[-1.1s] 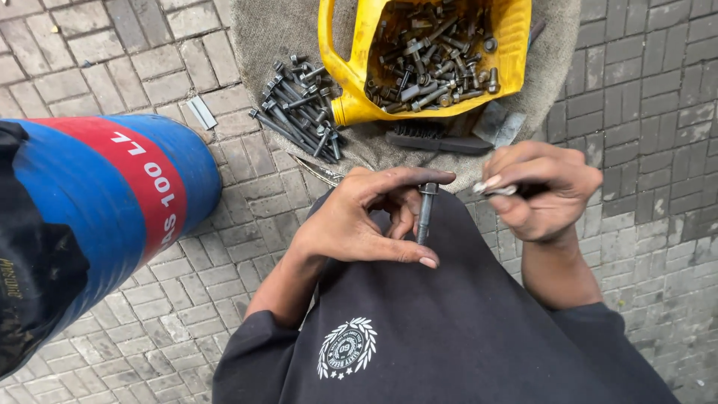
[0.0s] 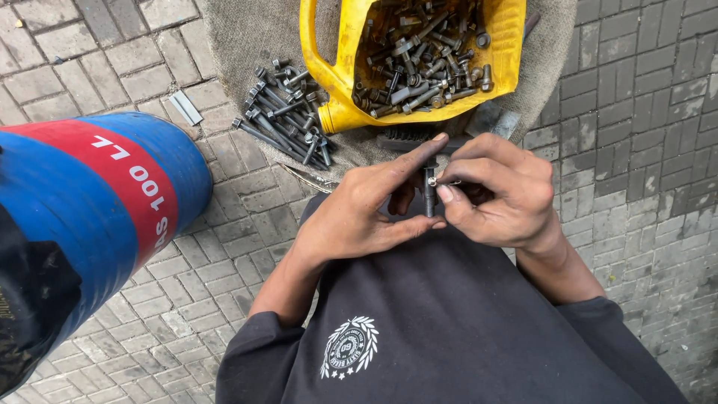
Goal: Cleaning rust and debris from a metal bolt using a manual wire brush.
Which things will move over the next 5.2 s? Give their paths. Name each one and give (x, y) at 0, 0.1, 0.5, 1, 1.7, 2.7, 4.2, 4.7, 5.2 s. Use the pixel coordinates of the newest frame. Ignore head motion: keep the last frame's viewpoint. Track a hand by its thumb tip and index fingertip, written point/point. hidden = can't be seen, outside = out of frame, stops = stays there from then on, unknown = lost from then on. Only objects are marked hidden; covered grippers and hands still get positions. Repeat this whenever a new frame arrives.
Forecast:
long steel flange bolt: (430, 191) (429, 190) (420, 190) (417, 191) (421, 196) (424, 201) (418, 194) (414, 195) (420, 188)
small folded piece of sandpaper: (458, 186) (454, 185) (441, 180) (437, 193) (441, 197) (442, 193) (440, 185) (465, 180) (451, 182)
left hand: (441, 229)/(438, 138) (436, 219)/(435, 139) (423, 217)/(428, 143) (424, 222)/(433, 151) (429, 228)/(439, 155) (432, 240)/(440, 158) (428, 231)/(439, 153) (429, 236)/(434, 156) (433, 226)/(433, 149)
right hand: (441, 182)/(443, 174) (440, 181)/(441, 174) (426, 186)/(427, 175) (426, 196)/(426, 183) (431, 206)/(430, 194) (435, 206)/(433, 191) (432, 200)/(429, 186) (452, 174)/(451, 170) (448, 187)/(453, 161)

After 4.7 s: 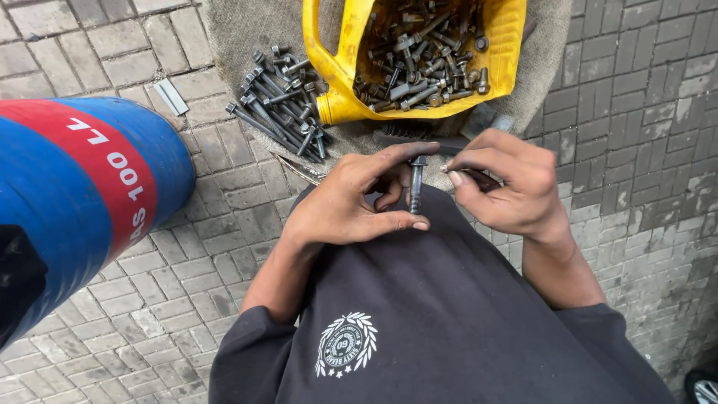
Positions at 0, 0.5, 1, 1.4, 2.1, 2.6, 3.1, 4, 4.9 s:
long steel flange bolt: (416, 185) (422, 180) (428, 177) (427, 194) (428, 203) (425, 199) (427, 214) (428, 219) (436, 226)
small folded piece of sandpaper: (466, 174) (452, 175) (431, 187) (439, 172) (446, 191) (465, 208) (448, 210) (441, 222) (447, 226)
left hand: (429, 228)/(438, 146) (433, 218)/(437, 140) (427, 210)/(439, 139) (434, 228)/(440, 149) (432, 243)/(451, 163) (431, 240)/(450, 159) (432, 253)/(448, 176) (432, 253)/(443, 186) (442, 263)/(451, 189)
right hand: (453, 168)/(452, 164) (450, 180)/(455, 155) (427, 204)/(446, 152) (432, 183)/(449, 164) (440, 198)/(446, 192) (452, 206)/(462, 196) (448, 207)/(444, 200) (436, 224)/(431, 220) (451, 218)/(446, 219)

